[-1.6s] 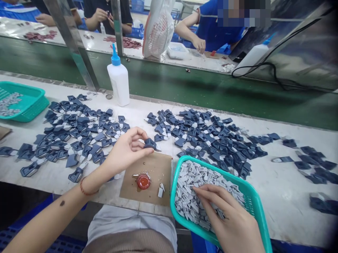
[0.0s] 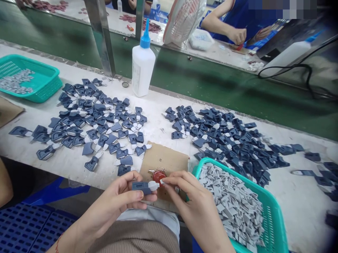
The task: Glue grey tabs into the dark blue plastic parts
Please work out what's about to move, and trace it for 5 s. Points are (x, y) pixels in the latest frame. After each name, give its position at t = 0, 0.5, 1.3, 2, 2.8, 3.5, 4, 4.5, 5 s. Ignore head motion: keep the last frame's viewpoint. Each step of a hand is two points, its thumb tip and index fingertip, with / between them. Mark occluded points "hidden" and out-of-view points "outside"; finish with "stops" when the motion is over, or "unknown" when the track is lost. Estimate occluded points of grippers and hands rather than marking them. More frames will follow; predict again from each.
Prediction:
dark blue plastic part: (145, 187) (145, 184) (143, 186) (148, 180) (161, 188) (158, 184) (157, 156) (157, 153) (153, 153)
small grey tab: (162, 182) (163, 183) (162, 179) (165, 181) (169, 193) (166, 195) hidden hidden hidden
dark blue plastic part: hidden hidden hidden hidden hidden hidden (204, 144) (205, 144) (201, 188)
left hand: (147, 189)/(142, 186) (146, 184)/(141, 180) (142, 178)/(143, 180) (153, 184)/(151, 178) (168, 194)/(167, 186) (166, 186)/(165, 165) (156, 159)/(165, 155) (161, 157)/(169, 151) (204, 191)/(199, 178)
right hand: (170, 183)/(162, 184) (170, 188)/(163, 190) (169, 185)/(164, 191) (170, 185)/(168, 192) (174, 195)/(173, 202) (212, 193)/(203, 194) (223, 157)/(213, 151) (207, 143)/(201, 142) (203, 197)/(205, 185)

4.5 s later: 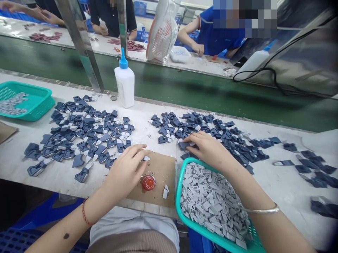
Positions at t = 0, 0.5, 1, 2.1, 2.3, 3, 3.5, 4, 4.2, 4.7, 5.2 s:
dark blue plastic part: (185, 145) (173, 182) (159, 195) (157, 198) (157, 198) (149, 193) (134, 187) (127, 193) (124, 193) (123, 192) (127, 192)
small grey tab: hidden hidden hidden (187, 181) (186, 183) (190, 191) (196, 194) (160, 185) (148, 182) stops
left hand: (145, 161)/(152, 154) (177, 186)/(175, 176) (161, 199)/(159, 191) (157, 203)/(157, 194) (157, 202)/(156, 194) (149, 197)/(148, 189) (135, 192)/(131, 186) (123, 182)/(123, 187) (121, 185)/(119, 189) (121, 184)/(123, 184) (127, 189)/(131, 181)
right hand: (187, 144)/(183, 144) (178, 191)/(175, 179) (190, 179)/(186, 175) (190, 183)/(187, 177) (192, 185)/(186, 185) (199, 198)/(189, 189) (204, 206)/(195, 192) (169, 189)/(161, 184) (155, 184)/(147, 183) (156, 188)/(148, 187) (153, 187)/(146, 187)

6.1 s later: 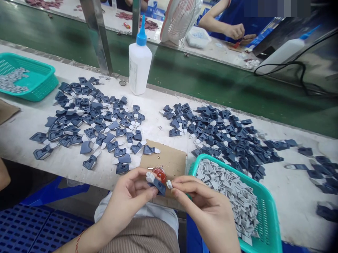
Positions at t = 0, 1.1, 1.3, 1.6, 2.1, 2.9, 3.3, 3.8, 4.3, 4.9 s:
dark blue plastic part: (156, 183) (160, 186) (156, 169) (145, 146) (142, 144) hidden hidden hidden hidden hidden
small grey tab: (169, 184) (163, 195) hidden hidden hidden hidden hidden hidden hidden hidden
dark blue plastic part: (175, 132) (175, 132) (175, 132) (175, 132) (175, 132) (174, 137) (154, 153) (142, 168) (145, 176) (145, 175)
small grey tab: hidden hidden hidden hidden hidden hidden hidden (206, 178) (162, 176) (160, 174)
left hand: (159, 186)/(155, 179) (173, 197)/(170, 181) (164, 174)/(164, 161) (149, 151)/(149, 141) (148, 143)/(148, 135) (176, 142)/(175, 136) (165, 163)/(159, 152) (149, 172)/(147, 167) (148, 179)/(142, 173) (148, 177)/(147, 174)
right hand: (174, 187)/(172, 191) (183, 210)/(170, 204) (217, 192)/(209, 182) (213, 182)/(205, 176) (208, 181)/(199, 183) (213, 184)/(202, 180) (214, 183)/(204, 180) (212, 179)/(208, 185) (165, 180)/(161, 178) (165, 181)/(160, 178)

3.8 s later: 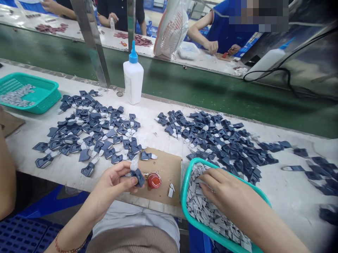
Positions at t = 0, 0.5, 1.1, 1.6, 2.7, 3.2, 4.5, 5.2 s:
dark blue plastic part: (136, 172) (140, 181) (139, 179) (140, 180) (159, 185) (160, 187) (148, 133) hidden
small grey tab: (199, 181) (155, 180) (153, 178) (154, 179) (164, 188) (165, 191) hidden hidden
left hand: (141, 175)/(140, 171) (141, 183)/(137, 178) (142, 181)/(141, 178) (143, 183)/(142, 179) (161, 189)/(158, 182) (162, 192)/(163, 181) (156, 136)/(152, 134) (170, 136)/(175, 132)
right hand: (203, 182)/(201, 188) (158, 183)/(154, 182) (159, 185)/(154, 182) (159, 185)/(154, 184) (168, 188)/(160, 186) (165, 192)/(163, 192) (205, 174)/(203, 176) (204, 185)/(196, 176)

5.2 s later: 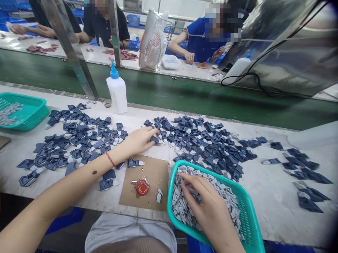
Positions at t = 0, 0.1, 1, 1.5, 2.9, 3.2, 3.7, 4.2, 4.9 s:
dark blue plastic part: (156, 139) (157, 139) (134, 180) (129, 182) (124, 187) (124, 187) (126, 186) (128, 186) (140, 190)
small grey tab: hidden hidden (173, 190) (170, 193) (141, 186) (140, 184) (140, 184) (140, 184) (144, 191)
left hand: (154, 141)/(159, 137) (157, 141)/(160, 135) (137, 179)/(140, 175) (132, 181)/(135, 178) (124, 188)/(130, 185) (126, 188)/(130, 184) (127, 187)/(132, 184) (128, 187)/(132, 182) (142, 194)/(145, 186)
right hand: (184, 185)/(178, 177) (188, 188)/(182, 182) (173, 190)/(169, 187) (172, 196)/(169, 195) (144, 187)/(140, 187) (142, 185)/(139, 190) (143, 184)/(139, 192) (143, 184)/(139, 190) (145, 189)/(145, 190)

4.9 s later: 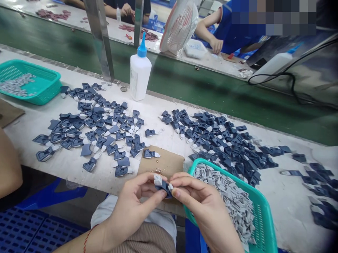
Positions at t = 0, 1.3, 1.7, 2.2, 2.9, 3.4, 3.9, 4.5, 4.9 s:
dark blue plastic part: (163, 185) (164, 173) (143, 132) hidden hidden hidden hidden hidden hidden
small grey tab: (171, 187) (166, 179) hidden hidden hidden hidden hidden hidden hidden
dark blue plastic part: hidden hidden hidden (171, 121) (173, 121) (170, 148) (176, 173) (158, 176) (156, 181)
left hand: (167, 190)/(168, 181) (174, 180)/(177, 166) (143, 135)/(146, 126) (161, 128)/(163, 122) (176, 124)/(173, 119) (164, 142)/(175, 136) (174, 171)/(173, 159) (156, 168)/(156, 160) (156, 180)/(159, 170)
right hand: (173, 186)/(170, 186) (203, 192)/(197, 189) (211, 177)/(206, 173) (209, 178)/(207, 178) (201, 183)/(197, 180) (202, 182)/(198, 182) (200, 180)/(195, 177) (198, 179)/(194, 176) (196, 179)/(194, 176)

